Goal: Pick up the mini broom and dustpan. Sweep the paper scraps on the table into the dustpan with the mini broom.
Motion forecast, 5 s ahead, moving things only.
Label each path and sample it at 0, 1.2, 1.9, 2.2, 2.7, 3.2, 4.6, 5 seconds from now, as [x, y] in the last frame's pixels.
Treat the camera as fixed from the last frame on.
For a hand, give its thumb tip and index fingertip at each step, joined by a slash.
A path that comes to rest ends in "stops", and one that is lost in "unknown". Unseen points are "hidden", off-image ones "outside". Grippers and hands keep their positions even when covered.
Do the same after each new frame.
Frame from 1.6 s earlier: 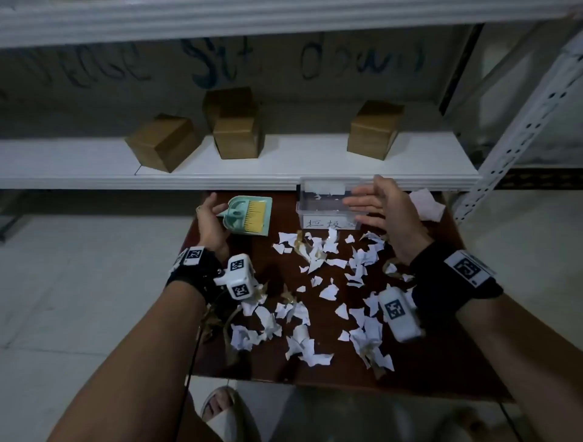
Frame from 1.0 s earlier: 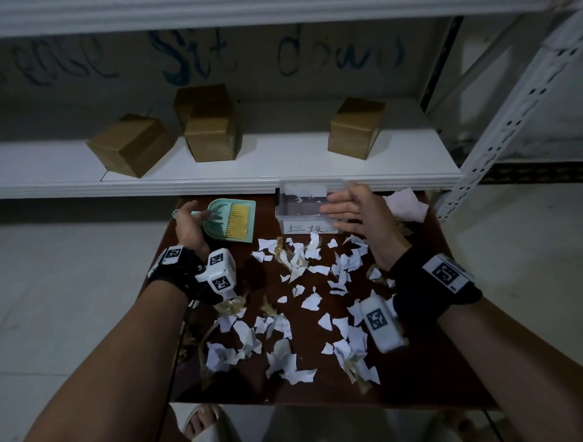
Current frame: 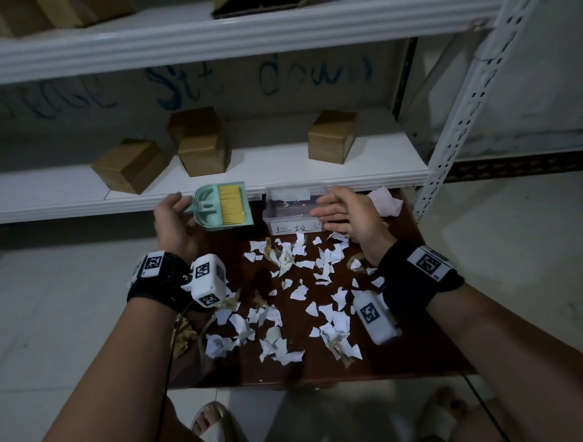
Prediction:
mint green mini dustpan: [220, 205] [315, 243] [314, 231] [295, 221] [295, 237] [301, 260] [319, 267] [319, 260]
mini broom with yellow bristles: [222, 204] [321, 244] [332, 227] [355, 208] [355, 211] [371, 225] [343, 251] [346, 225]
torn paper scraps: [305, 273] [305, 273] [305, 273] [305, 273] [305, 273] [305, 273] [325, 269] [324, 260]
left hand: [184, 196]/[191, 200] [293, 227]/[298, 221] [289, 220]/[288, 213] [267, 214]/[268, 212] [266, 229]/[263, 218] [275, 252]/[272, 237] [290, 272]/[291, 263] [287, 266]/[290, 260]
right hand: [335, 188]/[317, 202] [311, 233]/[309, 210] [332, 232]/[320, 208] [354, 206]/[357, 190] [359, 192]/[351, 198] [374, 206]/[375, 206] [338, 227]/[341, 240] [359, 194]/[359, 210]

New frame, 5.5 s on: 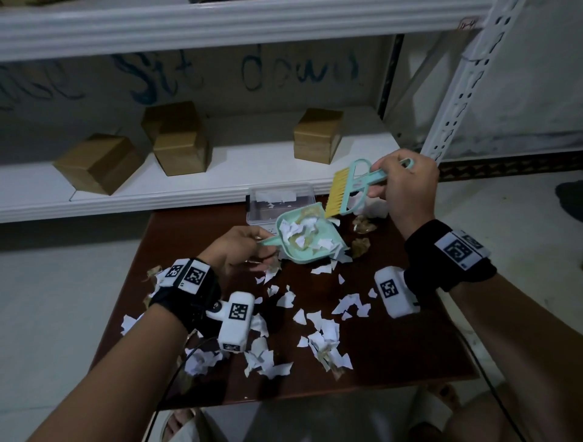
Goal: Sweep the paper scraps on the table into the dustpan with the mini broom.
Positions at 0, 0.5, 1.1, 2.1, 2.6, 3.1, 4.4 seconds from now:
mint green mini dustpan: [307, 235] [274, 209] [275, 211] [276, 260] [291, 264] [299, 264] [303, 278]
mini broom with yellow bristles: [351, 187] [351, 181] [342, 186] [365, 205] [340, 227] [330, 246] [333, 265]
torn paper scraps: [307, 235] [276, 208] [280, 201] [323, 333] [323, 333] [335, 280] [322, 274]
left hand: [270, 253]/[274, 248] [245, 231]/[248, 227] [253, 205]/[256, 210] [251, 247]/[257, 246] [265, 260]/[270, 255] [273, 265]/[276, 263] [258, 289]/[270, 275]
right hand: [387, 165]/[375, 175] [388, 164]/[377, 170] [375, 166]/[364, 174] [370, 194]/[373, 203] [343, 214]/[348, 223] [329, 223]/[352, 235] [326, 241]/[335, 253]

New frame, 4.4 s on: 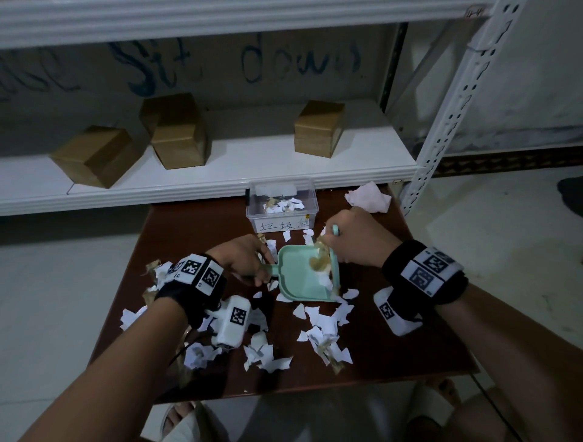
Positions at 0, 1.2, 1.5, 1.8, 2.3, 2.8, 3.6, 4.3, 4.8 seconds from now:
mint green mini dustpan: [303, 272] [295, 267] [292, 265] [293, 263] [297, 245] [288, 219] [276, 207] stops
mini broom with yellow bristles: [333, 260] [323, 228] [322, 245] [319, 245] [344, 187] [342, 186] stops
torn paper scraps: [322, 269] [298, 258] [298, 259] [292, 257] [299, 241] [292, 219] [279, 200] [279, 195] [285, 196]
left hand: [258, 284]/[270, 270] [260, 275]/[265, 275] [257, 274]/[264, 272] [257, 274]/[264, 274] [264, 257]/[271, 263] [257, 239]/[262, 247] [249, 202]/[257, 210] stops
right hand: [327, 235]/[336, 247] [328, 229]/[341, 233] [315, 220]/[333, 237] [316, 209]/[332, 229] [380, 149]/[370, 179] [378, 151]/[367, 176] [371, 152]/[361, 175] stops

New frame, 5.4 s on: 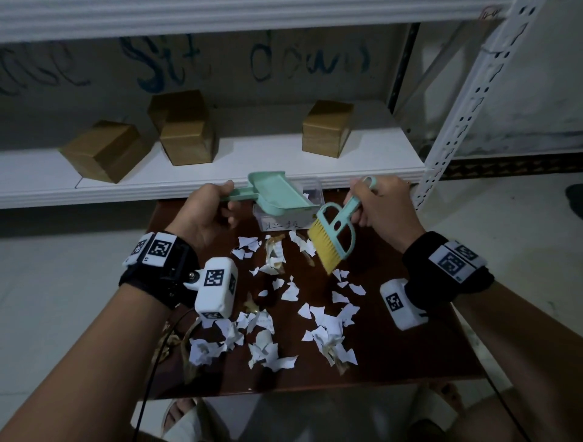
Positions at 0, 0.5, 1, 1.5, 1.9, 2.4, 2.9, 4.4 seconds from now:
mint green mini dustpan: [278, 193] [281, 187] [289, 203] [295, 216] [291, 210] [276, 254] [261, 271] [289, 270]
mini broom with yellow bristles: [335, 230] [323, 291] [335, 346] [335, 307] [344, 275] [369, 241] [368, 257] [326, 267]
torn paper scraps: [330, 332] [330, 332] [323, 333] [318, 302] [301, 283] [322, 285] [322, 285] [313, 281]
left hand: [231, 186]/[232, 189] [230, 187]/[230, 186] [239, 190]/[237, 192] [251, 200]/[257, 206] [243, 206]/[252, 212] [227, 235]/[232, 250] [215, 260]/[217, 272] [244, 260]/[247, 272]
right hand: [355, 178]/[349, 202] [314, 239]/[322, 257] [307, 310]/[317, 317] [318, 275]/[328, 281] [332, 241]/[343, 250] [365, 204]/[382, 222] [352, 228]/[369, 240] [319, 233]/[345, 245]

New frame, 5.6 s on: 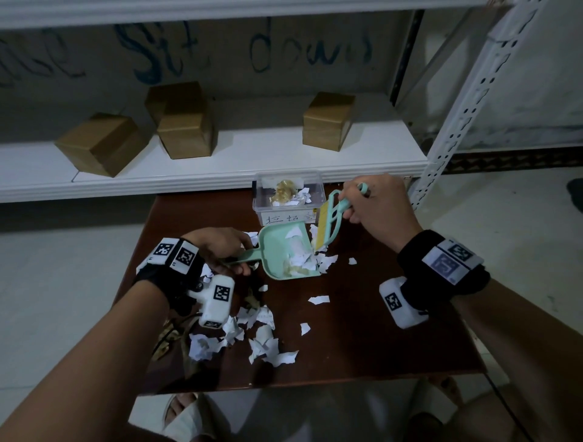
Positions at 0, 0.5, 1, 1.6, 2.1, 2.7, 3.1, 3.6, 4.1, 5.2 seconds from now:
mint green mini dustpan: [285, 251] [289, 209] [275, 200] [284, 201] [286, 200] [287, 201] [280, 202] [266, 178] [268, 171] [281, 191]
mini broom with yellow bristles: [331, 218] [345, 184] [344, 165] [341, 168] [341, 169] [342, 170] [341, 170] [338, 182] [273, 307] [312, 273]
torn paper scraps: [303, 255] [303, 206] [288, 194] [291, 192] [294, 191] [296, 192] [294, 193] [301, 243] [301, 243] [259, 283]
left hand: [242, 255]/[251, 256] [242, 222]/[250, 228] [251, 207]/[262, 214] [263, 190]/[272, 204] [262, 190]/[273, 201] [254, 196]/[268, 209] [250, 193]/[265, 207] [233, 181]/[249, 188] [229, 182]/[247, 185] [234, 193]/[248, 197]
right hand: [353, 184]/[344, 201] [380, 155]/[365, 166] [380, 150]/[365, 158] [377, 152]/[364, 158] [378, 152]/[364, 159] [377, 152]/[364, 161] [376, 152]/[362, 161] [373, 154]/[362, 169] [279, 255]/[285, 272] [303, 236]/[323, 246]

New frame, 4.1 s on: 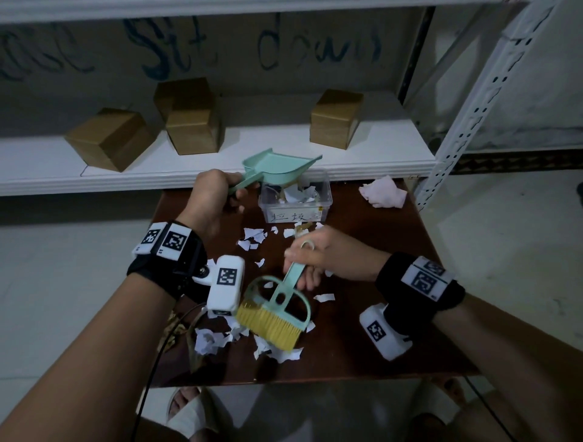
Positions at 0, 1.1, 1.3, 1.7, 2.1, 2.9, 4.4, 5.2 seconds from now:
mint green mini dustpan: [276, 168] [289, 188] [290, 192] [279, 212] [264, 251] [256, 253] [291, 259] [290, 258]
mini broom with yellow bristles: [280, 303] [319, 271] [328, 262] [365, 233] [369, 247] [357, 246] [320, 224] [312, 240]
torn paper scraps: [304, 231] [270, 277] [316, 251] [316, 251] [316, 251] [316, 251] [305, 249] [309, 256]
left hand: [237, 178]/[255, 182] [242, 189]/[255, 194] [246, 192]/[259, 199] [226, 208]/[236, 220] [219, 233]/[224, 249] [216, 240]/[220, 252] [250, 259]/[250, 268] [247, 269]/[247, 272]
right hand: [287, 251]/[292, 269] [311, 234]/[330, 244] [320, 225]/[341, 240] [366, 188]/[381, 210] [353, 214]/[373, 228] [341, 213]/[364, 229] [333, 194]/[339, 214] [316, 222]/[335, 239]

